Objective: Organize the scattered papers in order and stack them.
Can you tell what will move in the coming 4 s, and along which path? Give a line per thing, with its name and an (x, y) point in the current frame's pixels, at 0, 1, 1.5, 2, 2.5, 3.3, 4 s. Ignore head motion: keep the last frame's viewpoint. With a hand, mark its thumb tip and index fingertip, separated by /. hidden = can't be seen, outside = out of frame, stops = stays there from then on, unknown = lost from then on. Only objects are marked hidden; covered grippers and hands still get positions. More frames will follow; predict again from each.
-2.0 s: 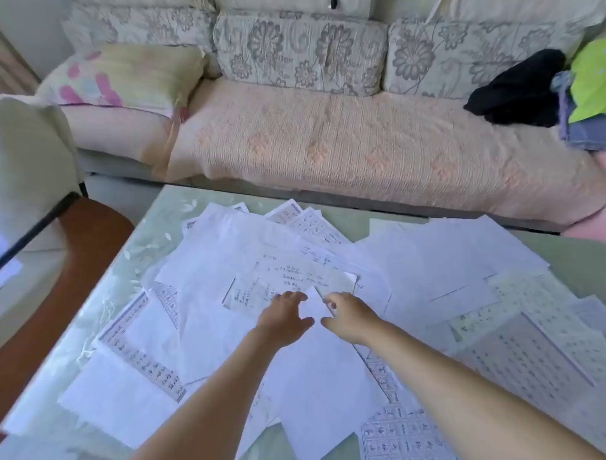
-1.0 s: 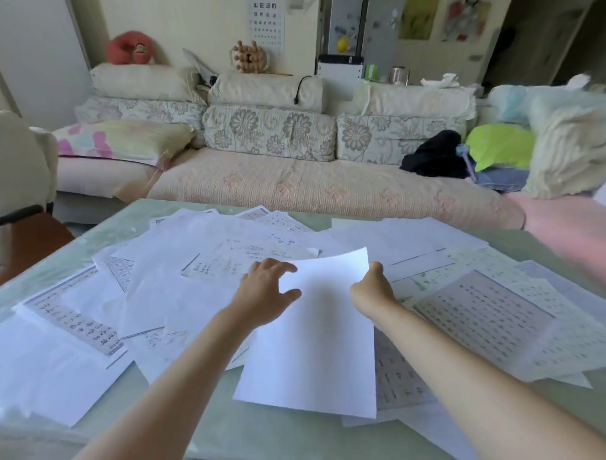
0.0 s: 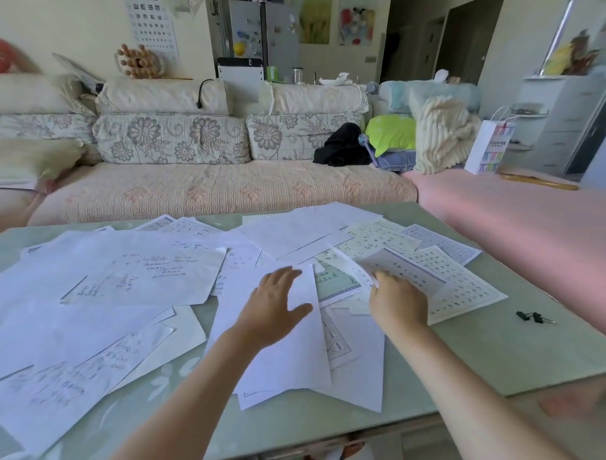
blank white sheet: (273, 332) (273, 332) (273, 332) (273, 332) (285, 381) hidden hidden
purple-bordered calligraphy sheet: (393, 273) (276, 303) (281, 305) hidden hidden (259, 166) hidden
cream grid sheet with black characters: (453, 283) (415, 283) (312, 261) (282, 312) (289, 312) (281, 250) (338, 281)
left hand: (310, 302)/(300, 267) (324, 331)/(313, 301) (309, 308)/(320, 278) (272, 321)/(271, 317) (254, 332)/(245, 300) (226, 247)/(218, 233) (294, 276)/(295, 269)
right hand: (381, 281)/(379, 280) (376, 313)/(387, 303) (339, 301)/(324, 301) (308, 304)/(306, 293) (310, 304)/(317, 296) (299, 249)/(307, 229) (379, 278)/(380, 259)

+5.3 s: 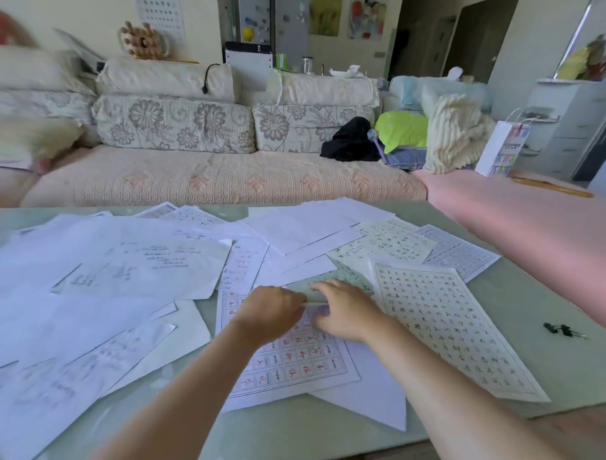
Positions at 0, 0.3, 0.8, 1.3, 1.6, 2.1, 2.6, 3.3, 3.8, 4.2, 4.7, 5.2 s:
green calligraphy sheet with white margin: (327, 283) (300, 291) (272, 305) (272, 335) (269, 343) (254, 342) stops
white sheet with handwritten notes: (147, 267) (147, 267) (147, 267) (147, 267) (147, 267) (145, 263) (178, 254) hidden hidden hidden hidden hidden
bunch of blank-backed white sheets: hidden hidden hidden hidden hidden hidden hidden (146, 276) (169, 277) (170, 274) (190, 259) (213, 227)
left hand: (303, 300)/(297, 304) (297, 315)/(297, 287) (215, 318)/(224, 317) (239, 323)/(243, 325) (255, 339)/(256, 308) (231, 291)/(202, 265) (188, 283)/(202, 284) (168, 291)/(165, 272) (179, 282)/(164, 259) (174, 277)/(153, 254) (162, 251)/(156, 247) (175, 205)/(159, 192)
right hand: (315, 315)/(311, 283) (316, 293)/(300, 290) (314, 302)/(312, 294) (313, 331)/(317, 322) (315, 311)/(328, 295) (266, 257)/(272, 245) (280, 244)/(271, 244) (227, 256)/(206, 266) (191, 252)/(228, 231) (210, 253)/(215, 249) (249, 250)/(246, 245) (279, 217)/(283, 193)

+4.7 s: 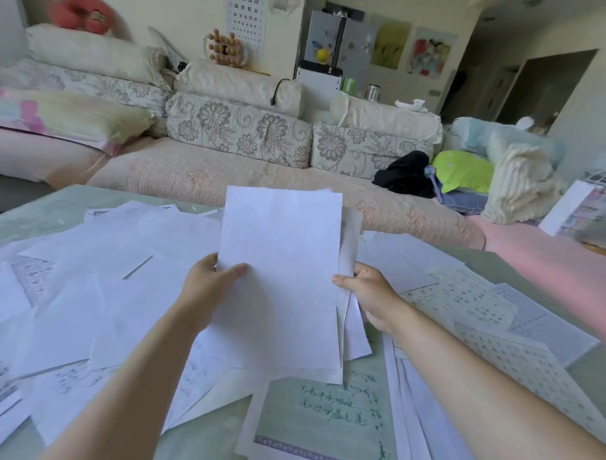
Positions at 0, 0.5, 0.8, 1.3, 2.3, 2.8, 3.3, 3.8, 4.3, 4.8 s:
bunch of blank-backed white sheets: (282, 283) (336, 263) (346, 267) (310, 381) (350, 247) (359, 269) (505, 376) (521, 414) (544, 401) (544, 401)
creased white sheets: hidden hidden hidden hidden hidden hidden hidden hidden (399, 278) (381, 274)
left hand: (246, 265)/(237, 258) (300, 227)/(286, 209) (312, 251)/(307, 229) (276, 336)/(273, 319) (312, 221)/(304, 203) (320, 272)/(319, 252) (474, 353)/(473, 343) (503, 387)/(474, 353) (362, 338)/(351, 302) (320, 316)/(320, 318)
right hand: (333, 281)/(327, 273) (399, 258)/(409, 232) (404, 278)/(408, 258) (369, 352)/(371, 340) (414, 260)/(420, 239) (419, 294)/(419, 279) (590, 373)/(576, 349) (597, 417)/(591, 394) (397, 336)/(393, 309) (339, 306)/(353, 291)

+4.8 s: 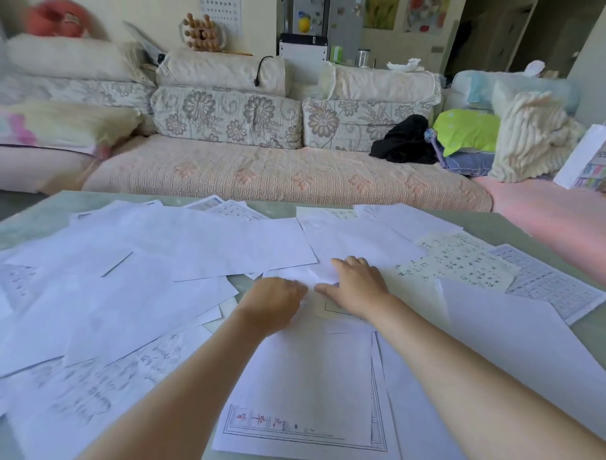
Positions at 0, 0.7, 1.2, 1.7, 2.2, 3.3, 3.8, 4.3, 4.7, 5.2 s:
creased white sheets: (360, 247) (367, 272) (327, 295) (329, 298) (326, 354) (245, 374) (256, 366) (263, 365) (268, 399) (268, 399)
white grid sheet with red characters: hidden hidden hidden hidden hidden (197, 248) (197, 248) (234, 224) (225, 228) (201, 316)
left hand: (296, 295)/(298, 297) (310, 308)/(316, 286) (302, 344)/(302, 358) (244, 293)/(220, 296) (235, 310)/(238, 304) (218, 316)/(219, 279) (220, 320)/(205, 283) (242, 303)/(230, 279) (227, 246)/(191, 205) (261, 358)/(284, 336)
right hand: (318, 284)/(335, 267) (344, 300)/(326, 302) (368, 289)/(370, 325) (382, 308)/(384, 301) (389, 316)/(383, 311) (278, 269)/(275, 245) (273, 271)/(275, 249) (307, 242)/(302, 241) (291, 246)/(288, 236) (313, 323)/(310, 298)

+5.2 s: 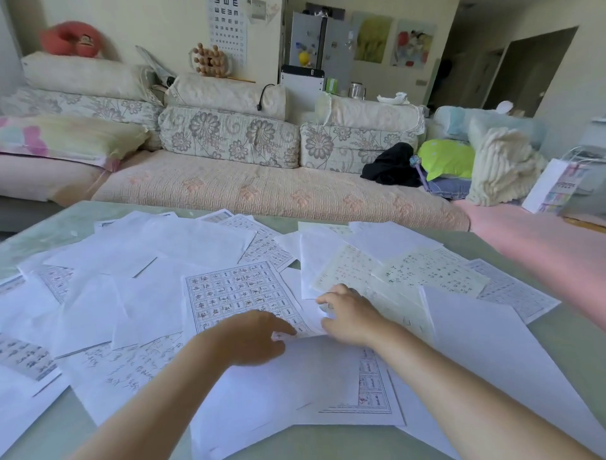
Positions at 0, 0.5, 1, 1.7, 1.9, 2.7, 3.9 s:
white grid sheet with red characters: (241, 304) (233, 344) stops
thin cream sheets with red writing: (355, 273) (355, 273) (361, 268) (324, 301) (310, 319) (268, 280) (323, 296)
thin cream sheet with green writing: hidden hidden hidden hidden (323, 244) hidden (276, 252)
left hand: (282, 341)/(299, 326) (310, 307)/(320, 283) (325, 283)/(331, 285) (291, 308)/(285, 307) (270, 320)/(259, 313) (232, 283)/(229, 281) (269, 285)/(254, 275)
right hand: (322, 317)/(317, 298) (347, 316)/(350, 287) (362, 303)/(350, 283) (321, 357)/(309, 338) (333, 313)/(330, 305) (303, 287)/(309, 282) (347, 296)/(361, 292)

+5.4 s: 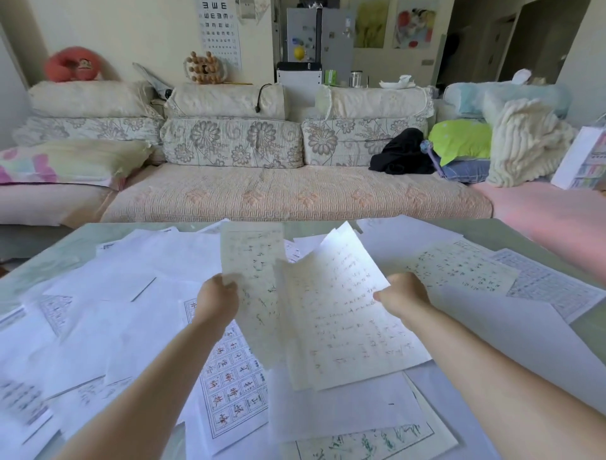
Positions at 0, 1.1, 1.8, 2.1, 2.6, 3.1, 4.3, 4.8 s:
white grid sheet with red characters: (227, 379) (227, 379) (227, 379) (227, 379) (227, 379) (227, 379) hidden (235, 297)
thin cream sheets with red writing: (346, 308) (325, 335) (339, 315) (341, 311) (329, 345) (312, 302) (261, 356) (247, 378)
framed sheet with green calligraphy: (369, 436) (371, 442) (365, 416) (356, 413) hidden hidden hidden hidden
left hand: (227, 286)/(238, 283) (269, 323)/(267, 320) (275, 315)/(251, 307) (269, 300)/(280, 301) (249, 285)/(267, 300) (262, 257)/(258, 246) (188, 342)/(187, 345) (200, 349)/(186, 342)
right hand: (380, 297)/(386, 300) (357, 318)/(363, 305) (381, 320)/(387, 302) (381, 316)/(377, 298) (375, 331)/(367, 320) (354, 288)/(349, 271) (307, 324)/(299, 320) (284, 339)/(296, 328)

